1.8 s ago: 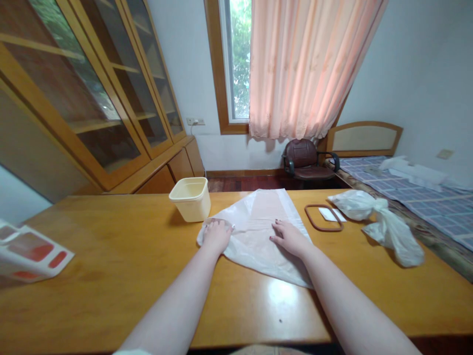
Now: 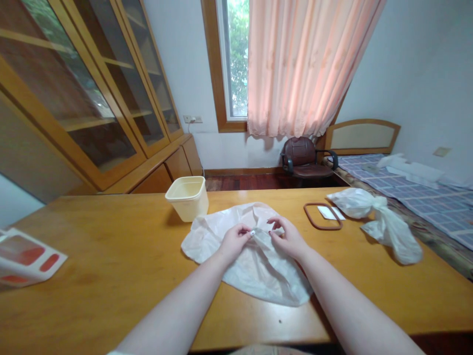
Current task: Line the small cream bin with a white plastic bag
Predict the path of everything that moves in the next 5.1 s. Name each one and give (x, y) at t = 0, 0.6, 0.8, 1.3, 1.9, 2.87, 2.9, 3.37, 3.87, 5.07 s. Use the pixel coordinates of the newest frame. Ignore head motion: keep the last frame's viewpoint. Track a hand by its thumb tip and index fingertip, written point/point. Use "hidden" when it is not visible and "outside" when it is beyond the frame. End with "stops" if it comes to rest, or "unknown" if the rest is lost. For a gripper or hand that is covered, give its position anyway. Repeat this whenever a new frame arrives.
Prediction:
white plastic bag liner: (250, 252) (252, 259) (252, 265) (249, 266) (251, 266) (252, 258) (252, 256) (256, 235) (256, 240) (257, 234)
left hand: (255, 234)/(252, 234) (251, 229)/(251, 234) (251, 232)/(249, 237) (252, 240)/(254, 240) (256, 233)/(255, 236) (246, 230)/(245, 231) (244, 228)/(244, 229) (239, 222)/(243, 221) (246, 226)/(250, 227) (234, 220)/(233, 214)
right hand: (271, 234)/(267, 223) (280, 227)/(279, 229) (273, 231)/(277, 237) (270, 229)/(271, 230) (265, 234)/(273, 243) (279, 220)/(281, 222) (281, 218)/(283, 221) (289, 212)/(285, 213) unknown

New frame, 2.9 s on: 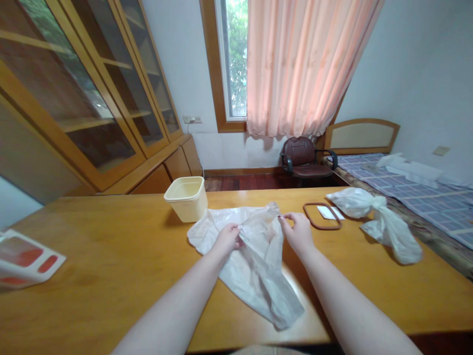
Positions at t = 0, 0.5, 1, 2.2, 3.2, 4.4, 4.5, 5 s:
white plastic bag liner: (251, 256) (255, 235) (255, 240) (256, 234) (251, 235) (256, 234) (257, 232) (255, 227)
left hand: (243, 228)/(243, 229) (238, 222)/(242, 221) (245, 227)/(249, 227) (233, 220)/(232, 214) (225, 223)/(224, 214) (221, 229)/(229, 211) (221, 229)/(228, 209) (222, 224)/(223, 212)
right hand: (280, 218)/(282, 221) (288, 212)/(284, 213) unknown

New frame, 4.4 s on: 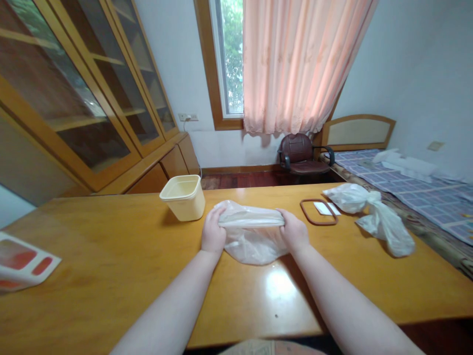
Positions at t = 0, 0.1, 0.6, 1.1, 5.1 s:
white plastic bag liner: (253, 232) (254, 230) (252, 225) (253, 224) (280, 241)
left hand: (218, 228)/(226, 209) (218, 228)/(225, 207) (218, 223)/(220, 210) (222, 222)/(223, 219) (254, 248)/(254, 234)
right hand: (283, 223)/(275, 212) (288, 220)/(282, 209) (289, 222)/(288, 215) (286, 225)/(283, 218) unknown

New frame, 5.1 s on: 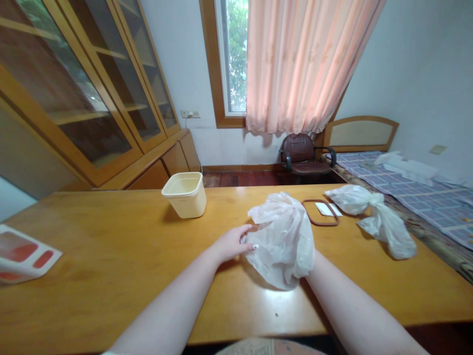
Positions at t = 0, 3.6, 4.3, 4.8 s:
white plastic bag liner: (282, 240) (264, 222) (263, 217) (262, 213)
small cream bin: (185, 195) (248, 234) stops
left hand: (255, 247)/(256, 233) (246, 237)/(243, 223) (228, 186)/(227, 182) (228, 184)/(228, 188)

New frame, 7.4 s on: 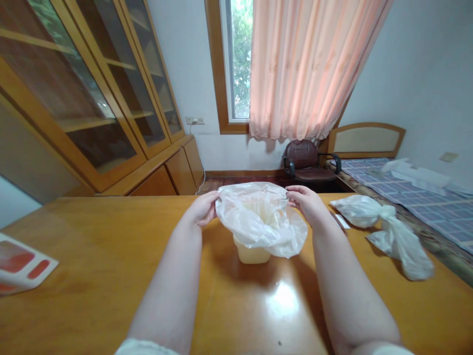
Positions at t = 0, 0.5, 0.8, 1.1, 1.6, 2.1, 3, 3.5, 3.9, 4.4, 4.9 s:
white plastic bag liner: (261, 219) (259, 218) (265, 224) (266, 229) (271, 220) (263, 210) (268, 219) (263, 214) (257, 225) (255, 222) (261, 228)
small cream bin: (253, 247) (253, 247) (253, 247) (253, 247) (253, 247) (253, 247) (253, 247) (253, 247) (253, 247) (255, 238) (267, 241)
left hand: (226, 194)/(229, 194) (222, 207)/(218, 210) (245, 198)/(247, 196) (255, 209)/(256, 209) (270, 227)/(269, 218) (228, 210)/(241, 201) (270, 242)/(272, 242) (271, 229)/(270, 230) (264, 249)/(269, 223) (256, 249)/(222, 217) (223, 197)/(226, 198)
right hand: (286, 193)/(287, 190) (290, 188)/(294, 186) (278, 191)/(275, 190) (276, 193)/(278, 191) (293, 188)/(297, 186) (299, 187)/(303, 184) (294, 207)/(295, 203) (287, 204)/(289, 203) (283, 242)/(271, 199) (270, 246)/(257, 200) (275, 204)/(277, 195)

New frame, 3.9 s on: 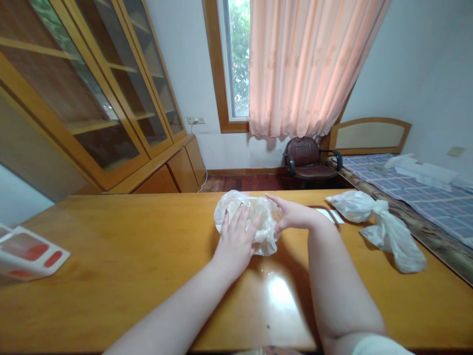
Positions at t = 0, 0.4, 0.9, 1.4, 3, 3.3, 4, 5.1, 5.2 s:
white plastic bag liner: (250, 219) (248, 217) (254, 222) (248, 222) (260, 222) (260, 223) (251, 214) (260, 215) (259, 214)
left hand: (255, 242)/(260, 217) (248, 242)/(217, 212) (218, 193)/(221, 194) (227, 208)/(232, 213) (261, 237)/(258, 234) (260, 232)/(261, 228) (275, 228)/(267, 225) (261, 218)/(262, 206) (259, 211)/(263, 206)
right hand: (273, 235)/(264, 195) (261, 238)/(251, 196) (267, 199)/(270, 191) (263, 206)/(262, 199) (265, 221)/(266, 221) (263, 215)/(265, 216) (317, 188)/(306, 198) (289, 231)/(288, 235) (284, 233)/(289, 230)

